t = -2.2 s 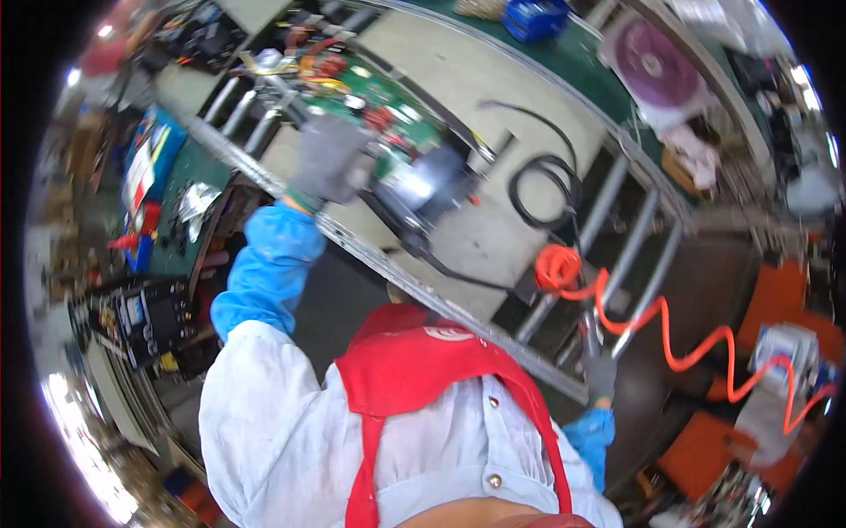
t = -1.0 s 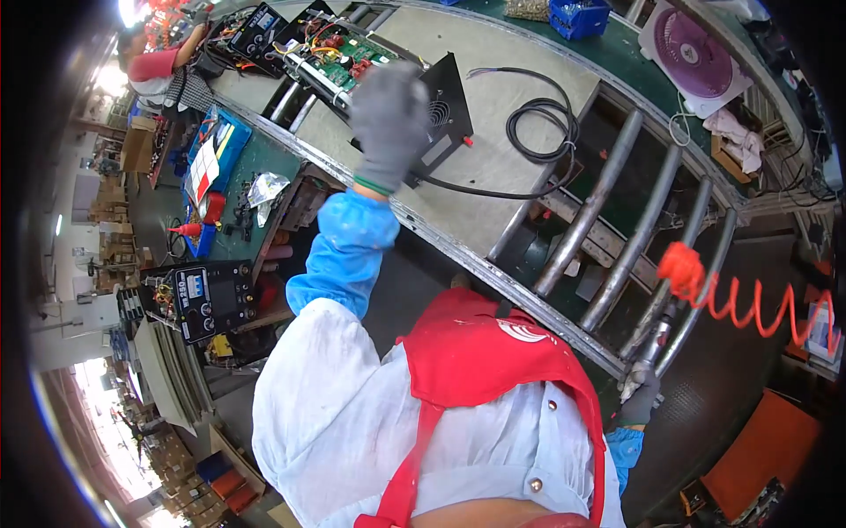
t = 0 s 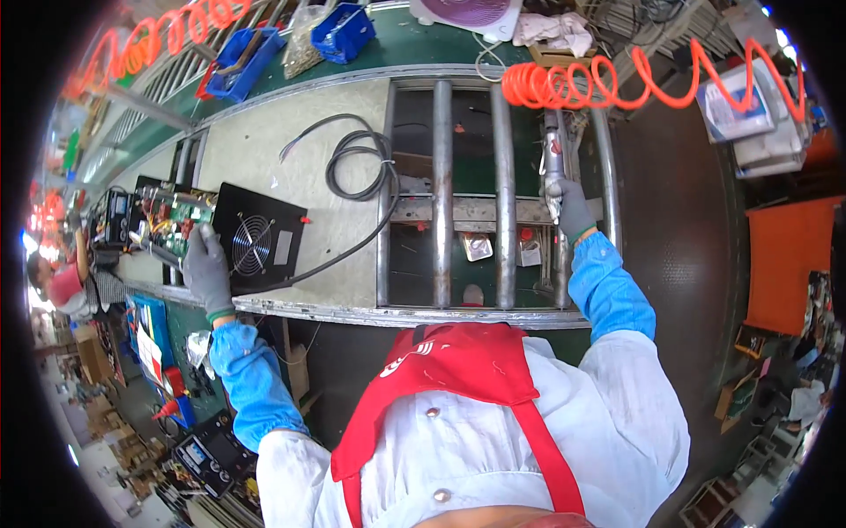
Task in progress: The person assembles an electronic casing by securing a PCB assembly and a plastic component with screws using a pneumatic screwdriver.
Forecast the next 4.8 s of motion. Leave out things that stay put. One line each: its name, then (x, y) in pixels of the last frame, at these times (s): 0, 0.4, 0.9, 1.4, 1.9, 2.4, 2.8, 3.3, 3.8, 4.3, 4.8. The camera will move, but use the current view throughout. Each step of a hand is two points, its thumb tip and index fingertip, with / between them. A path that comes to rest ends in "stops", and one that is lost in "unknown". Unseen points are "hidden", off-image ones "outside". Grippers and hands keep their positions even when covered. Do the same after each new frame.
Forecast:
silver pneumatic screwdriver: (553, 165) (650, 265) (628, 357) (622, 342) (594, 330) hidden hidden hidden hidden hidden hidden
left hand: (206, 226)/(204, 227) (198, 217)/(193, 221) (202, 210)/(197, 216) (202, 210)/(193, 209) (204, 236)/(184, 219) (233, 320)/(224, 319) (259, 391)/(259, 391) (199, 385)/(201, 390) (210, 402)/(212, 408) (185, 354)/(177, 342) (260, 301)/(240, 283)
right hand: (556, 191)/(547, 190) (658, 251)/(650, 241) (641, 348)/(652, 350) (625, 329)/(629, 338) (595, 311)/(604, 312) (546, 276)/(542, 271) (471, 302)/(468, 302) (480, 336)/(479, 319) (413, 338)/(414, 326) (257, 347)/(261, 335) (282, 267)/(274, 265)

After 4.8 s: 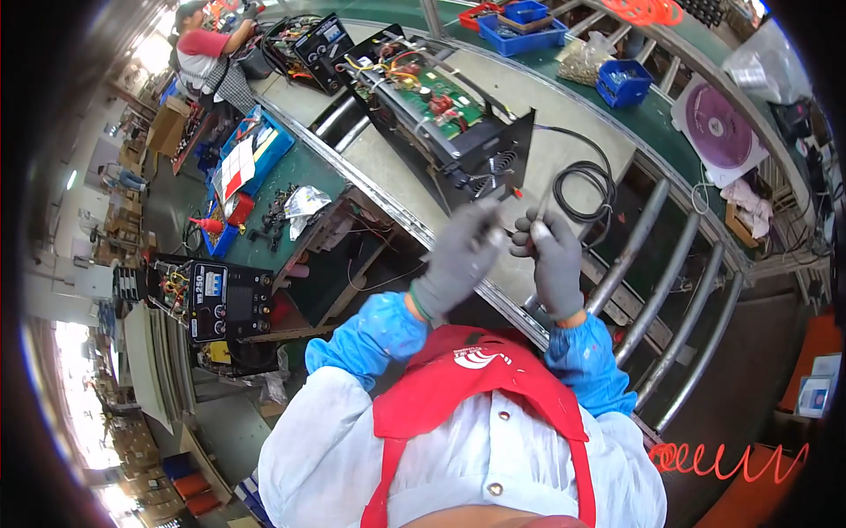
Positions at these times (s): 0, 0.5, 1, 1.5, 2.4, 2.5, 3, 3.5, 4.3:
open black welder chassis with green PCB and power cord: (436, 119) (436, 124) (435, 122) (441, 117) (459, 132) stops
metal tweezers: (543, 205) (495, 177) (485, 170) (514, 137) (520, 196) (518, 192) (514, 190) (512, 192) (512, 205)
left hand: (493, 230)/(492, 200) (477, 155)/(482, 134) (475, 156)/(478, 136) (480, 161)/(482, 132) (498, 229)/(499, 221) (487, 237)/(488, 230) (492, 247)/(489, 242) (481, 247)/(481, 241) (482, 247)/(483, 239)
right hand: (539, 224)/(524, 214) (509, 195)/(500, 184) (497, 188)/(488, 179) (521, 157)/(508, 152) (536, 209)/(532, 199) (535, 202)/(529, 192) (529, 191)/(521, 186) (527, 195)/(521, 190) (513, 205)/(516, 194)

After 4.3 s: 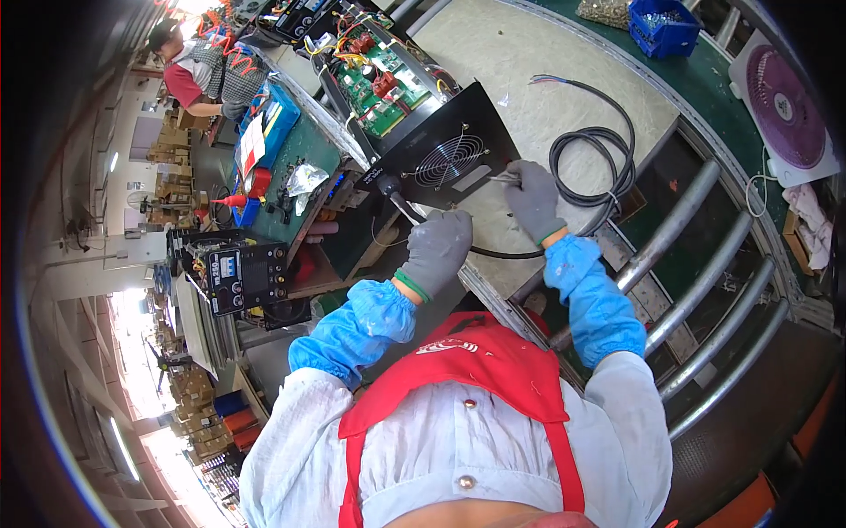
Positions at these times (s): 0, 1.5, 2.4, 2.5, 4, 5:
grey-green pallet board: (529, 119) (529, 119) (529, 119) (529, 119) (529, 119) (477, 138)
metal tweezers: (504, 180) (510, 190) (439, 299) (418, 303) (304, 218) hidden
small silver sticker label: (472, 178) (468, 190) (403, 271) (383, 262) (295, 220) hidden
left hand: (453, 236)/(453, 228) (453, 228)/(452, 222) (408, 236)/(445, 247) (394, 253)/(413, 249) (296, 218)/(314, 215) (333, 185)/(345, 168)
right hand: (505, 179)/(509, 166) (483, 198)/(481, 204) (452, 277)/(439, 257) (431, 281)/(412, 263) (316, 236)/(322, 231) (575, 243)/(582, 243)

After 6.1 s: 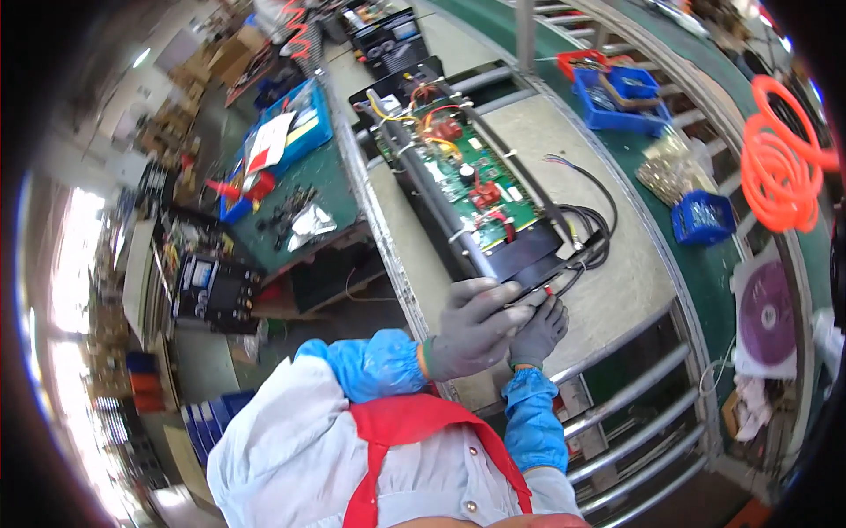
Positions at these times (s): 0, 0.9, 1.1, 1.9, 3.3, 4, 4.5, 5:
open black welder chassis with green PCB and power cord: (469, 191) (446, 161) stops
grey-green pallet board: (529, 251) (485, 234) (502, 251) stops
grey-green pallet board: (137, 277) (137, 277) (137, 277) hidden (133, 279) (149, 276) (137, 292) (142, 297)
left hand: (508, 322)/(524, 308) (377, 380)/(378, 373) (340, 406)/(338, 403) (289, 428)/(293, 427) (142, 317)/(140, 322) (141, 320)/(138, 321) (142, 358)/(144, 354) (142, 361)/(150, 357)
right hand: (533, 308)/(554, 296) (532, 266)/(547, 258) (540, 306)/(547, 296) (276, 363)/(277, 359) (170, 255)/(175, 249) (172, 213)/(175, 207) (162, 280)/(167, 284) (156, 271)/(161, 273)

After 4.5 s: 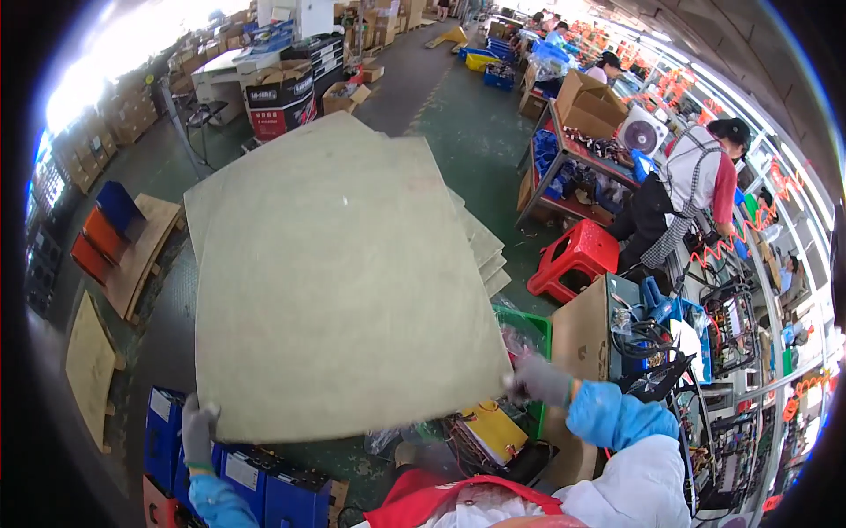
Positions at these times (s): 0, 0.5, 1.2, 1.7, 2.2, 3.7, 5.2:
grey-green pallet board: (344, 290) (421, 396) outside hidden hidden hidden outside
left hand: (213, 411)/(213, 394) (222, 435)/(242, 423) outside/(418, 497) outside outside outside outside
right hand: (502, 380)/(502, 391) (552, 384)/(542, 387) outside unknown

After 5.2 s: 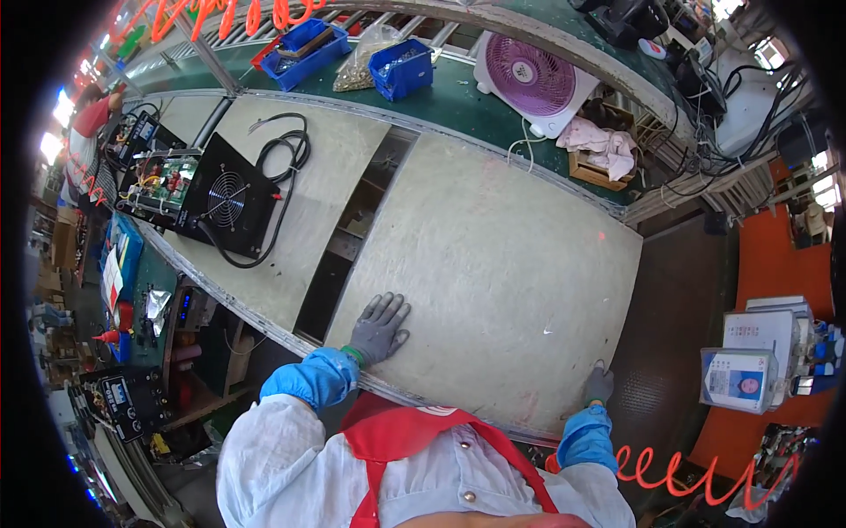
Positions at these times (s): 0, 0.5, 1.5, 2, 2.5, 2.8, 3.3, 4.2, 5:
grey-green pallet board: (489, 277) (503, 273) (516, 262) (474, 263) (428, 292) (404, 372) (404, 372) hidden hidden
left hand: (406, 333)/(407, 307) (460, 211)/(456, 190) (488, 200)/(482, 185) (400, 317)/(399, 293) (393, 311)/(385, 296) (382, 408)/(377, 400) (299, 432)/(298, 424) (385, 518)/(390, 515) (368, 517)/(374, 512)
right hand: (600, 362)/(603, 373) (608, 374)/(606, 377) (584, 382)/(590, 385) (567, 362)/(584, 369) (502, 313)/(513, 302) (322, 496)/(325, 482) outside (323, 391)/(323, 391) (271, 447)/(274, 444)

